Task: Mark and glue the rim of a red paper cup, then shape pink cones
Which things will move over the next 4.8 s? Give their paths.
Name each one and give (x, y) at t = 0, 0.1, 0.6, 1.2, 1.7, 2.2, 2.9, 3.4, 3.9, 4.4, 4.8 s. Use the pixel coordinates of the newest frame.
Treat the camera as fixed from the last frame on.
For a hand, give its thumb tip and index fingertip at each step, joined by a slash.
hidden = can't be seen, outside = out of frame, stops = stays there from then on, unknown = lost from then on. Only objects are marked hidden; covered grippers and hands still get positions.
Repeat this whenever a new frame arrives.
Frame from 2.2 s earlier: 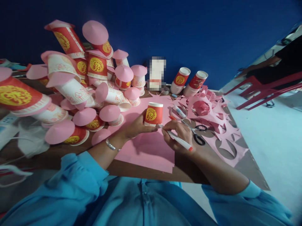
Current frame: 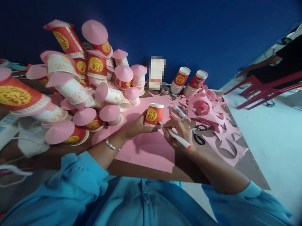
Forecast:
red paper cup with gold emblem: (155, 115) (154, 115) (154, 114) (154, 114) (154, 114) (154, 114) (152, 109) (150, 109) (151, 110) (151, 109) (152, 112)
white marker with red end: (178, 138) (178, 138) (178, 138) (178, 138) (178, 139) (177, 139) (178, 132) (175, 135) (174, 136) (176, 137) (177, 142)
left hand: (161, 129)/(158, 114) (161, 129)/(158, 114) (160, 129)/(159, 115) (160, 129)/(159, 115) (160, 129)/(158, 115) (160, 128)/(158, 114) (156, 122)/(157, 111) (155, 124)/(158, 111) (158, 125)/(155, 109) (155, 123)/(154, 106) (157, 128)/(155, 107)
right hand: (163, 126)/(163, 129) (163, 126)/(163, 129) (164, 126)/(163, 128) (165, 126)/(164, 129) (163, 127)/(164, 130) (163, 127)/(164, 130) (167, 124)/(166, 119) (164, 127)/(162, 121) (161, 131)/(158, 124) (162, 132)/(162, 122) (162, 134)/(160, 130)

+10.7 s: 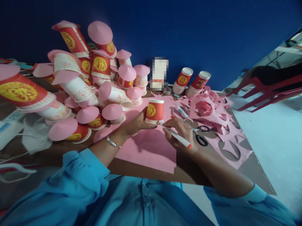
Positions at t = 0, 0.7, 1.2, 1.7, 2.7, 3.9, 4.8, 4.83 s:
right hand: (164, 128)/(162, 129) (163, 130)/(162, 131) (162, 131)/(160, 131) (161, 131)/(159, 131) (166, 127)/(168, 119) (162, 129)/(162, 129) stops

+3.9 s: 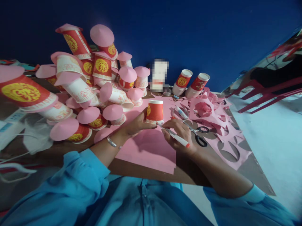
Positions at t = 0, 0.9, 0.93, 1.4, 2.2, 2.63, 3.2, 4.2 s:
right hand: (162, 129)/(162, 129) (163, 130)/(162, 131) (163, 130)/(162, 131) (162, 130)/(161, 131) (162, 130)/(161, 132) (167, 127)/(167, 123) (165, 130)/(164, 127) (162, 130)/(162, 130)

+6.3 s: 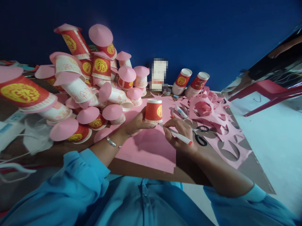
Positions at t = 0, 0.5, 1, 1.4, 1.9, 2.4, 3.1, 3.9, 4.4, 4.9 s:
right hand: (165, 127)/(163, 130) (167, 126)/(166, 124) (163, 129)/(162, 124) (165, 129)/(164, 129) (165, 128)/(164, 130) (166, 128)/(165, 129) (166, 125)/(165, 127) (166, 128)/(164, 130) stops

